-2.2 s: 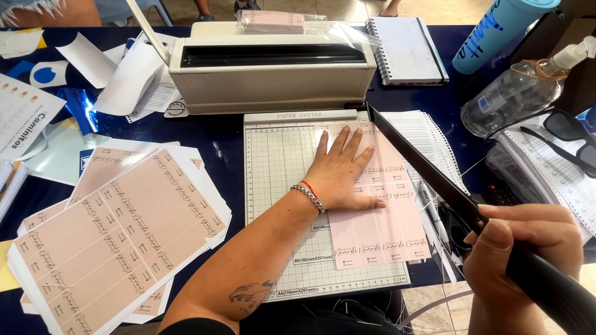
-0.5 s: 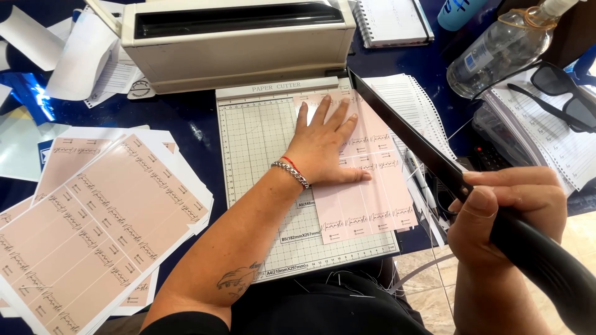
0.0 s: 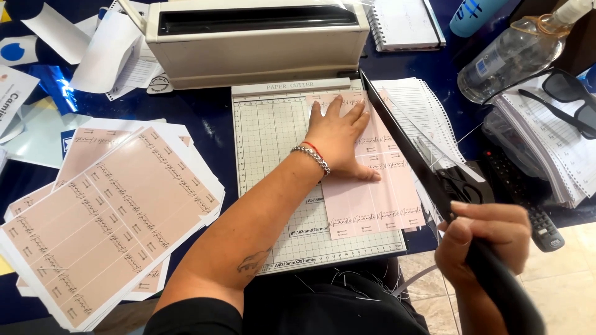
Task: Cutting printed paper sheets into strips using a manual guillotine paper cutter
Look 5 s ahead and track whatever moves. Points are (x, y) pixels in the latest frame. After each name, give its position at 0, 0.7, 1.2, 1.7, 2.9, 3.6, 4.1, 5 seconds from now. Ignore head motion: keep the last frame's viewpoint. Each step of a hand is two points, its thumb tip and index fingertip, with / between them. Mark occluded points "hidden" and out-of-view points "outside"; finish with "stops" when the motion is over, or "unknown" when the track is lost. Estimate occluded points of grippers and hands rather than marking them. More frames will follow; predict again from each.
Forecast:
black guillotine cutter blade arm: (436, 194) (406, 210) (446, 181) (451, 176) (458, 171) (462, 176) stops
right hand: (457, 226)/(474, 227) (401, 260)/(427, 256) (459, 212)/(483, 218) (475, 201)/(493, 212) (481, 180)/(504, 195) (480, 188)/(501, 201) (476, 197)/(494, 209) (477, 187)/(492, 201)

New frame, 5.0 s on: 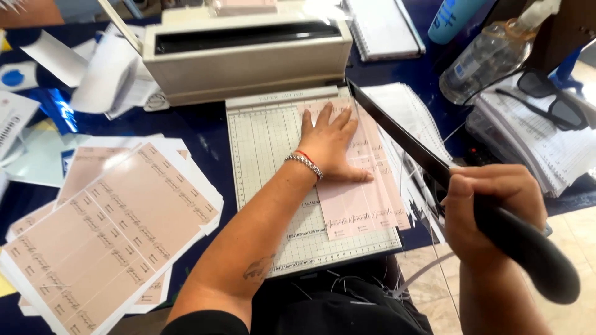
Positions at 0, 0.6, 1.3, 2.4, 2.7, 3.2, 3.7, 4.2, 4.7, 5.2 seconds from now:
black guillotine cutter blade arm: (440, 172) (448, 157) (446, 162) (407, 201) (399, 206) (392, 207) (440, 172) (449, 128) (465, 103) (475, 88)
left hand: (374, 181)/(356, 119) (377, 176)/(357, 116) (377, 177)/(356, 116) (380, 179)/(358, 113) (380, 180)/(357, 114) (380, 179)/(358, 116) (376, 175)/(355, 114) (368, 136)/(360, 110) (357, 100)/(367, 103) (387, 124)/(371, 93)
right hand: (455, 179)/(470, 191) (470, 149)/(485, 163) (466, 157)/(481, 170) (429, 234)/(441, 241) (415, 246)/(425, 251) (395, 253)/(415, 255) (429, 202)/(471, 191) (493, 115)/(500, 128) (489, 60)/(500, 87) (481, 44)/(494, 74)

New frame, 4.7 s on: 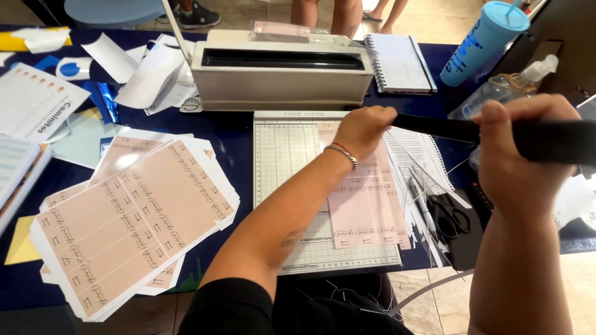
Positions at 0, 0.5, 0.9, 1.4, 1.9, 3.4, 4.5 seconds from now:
black guillotine cutter blade arm: (470, 132) (479, 120) (480, 117) (484, 122) (470, 128) (450, 164) (431, 179)
pink printed label sheet: (359, 188) (361, 187) (361, 187) (363, 182) (376, 185) stops
left hand: (373, 124)/(382, 127) (399, 146)/(388, 118) (421, 183)/(418, 194) (371, 194)/(364, 155) (386, 185)/(367, 142) (377, 183)/(366, 137) (377, 180)/(365, 135)
right hand: (492, 98)/(500, 122) (486, 85)/(496, 111) (483, 82)/(494, 109) (490, 91)/(501, 112) (499, 103)/(509, 118) (483, 165)/(482, 172) (458, 200)/(462, 210)

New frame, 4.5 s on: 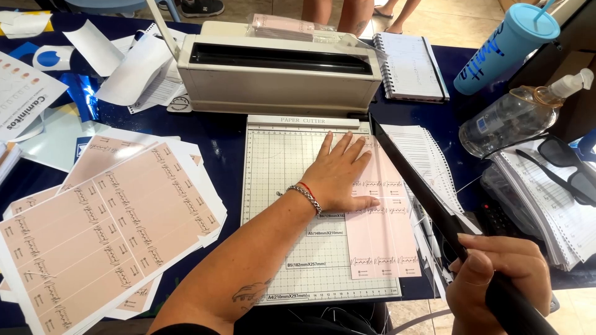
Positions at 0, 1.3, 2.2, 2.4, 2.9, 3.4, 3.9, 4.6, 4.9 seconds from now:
black guillotine cutter blade arm: (445, 223) (454, 234) (432, 245) (408, 251) (412, 253) (433, 256) (463, 236) (460, 241) (456, 238)
left hand: (380, 204)/(370, 152) (384, 214)/(371, 154) (383, 217)/(370, 157) (385, 216)/(372, 156) (385, 216)/(373, 156) (382, 218)/(372, 155) stops
right hand: (479, 257)/(480, 264) (485, 260)/(488, 262) (459, 280)/(456, 284) (414, 302)/(424, 303) (403, 307)/(426, 303) (433, 327)/(467, 312) (492, 286)/(536, 276) (484, 289)/(509, 268) (481, 294)/(510, 278)

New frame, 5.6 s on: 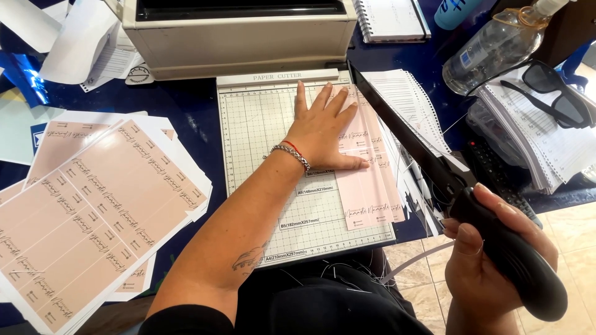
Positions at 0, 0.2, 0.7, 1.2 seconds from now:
black guillotine cutter blade arm: (442, 179) (442, 179) (416, 196) (427, 186)
right hand: (469, 225)/(497, 208) (469, 225)/(500, 210) (434, 253)/(458, 248) (454, 233)/(479, 231)

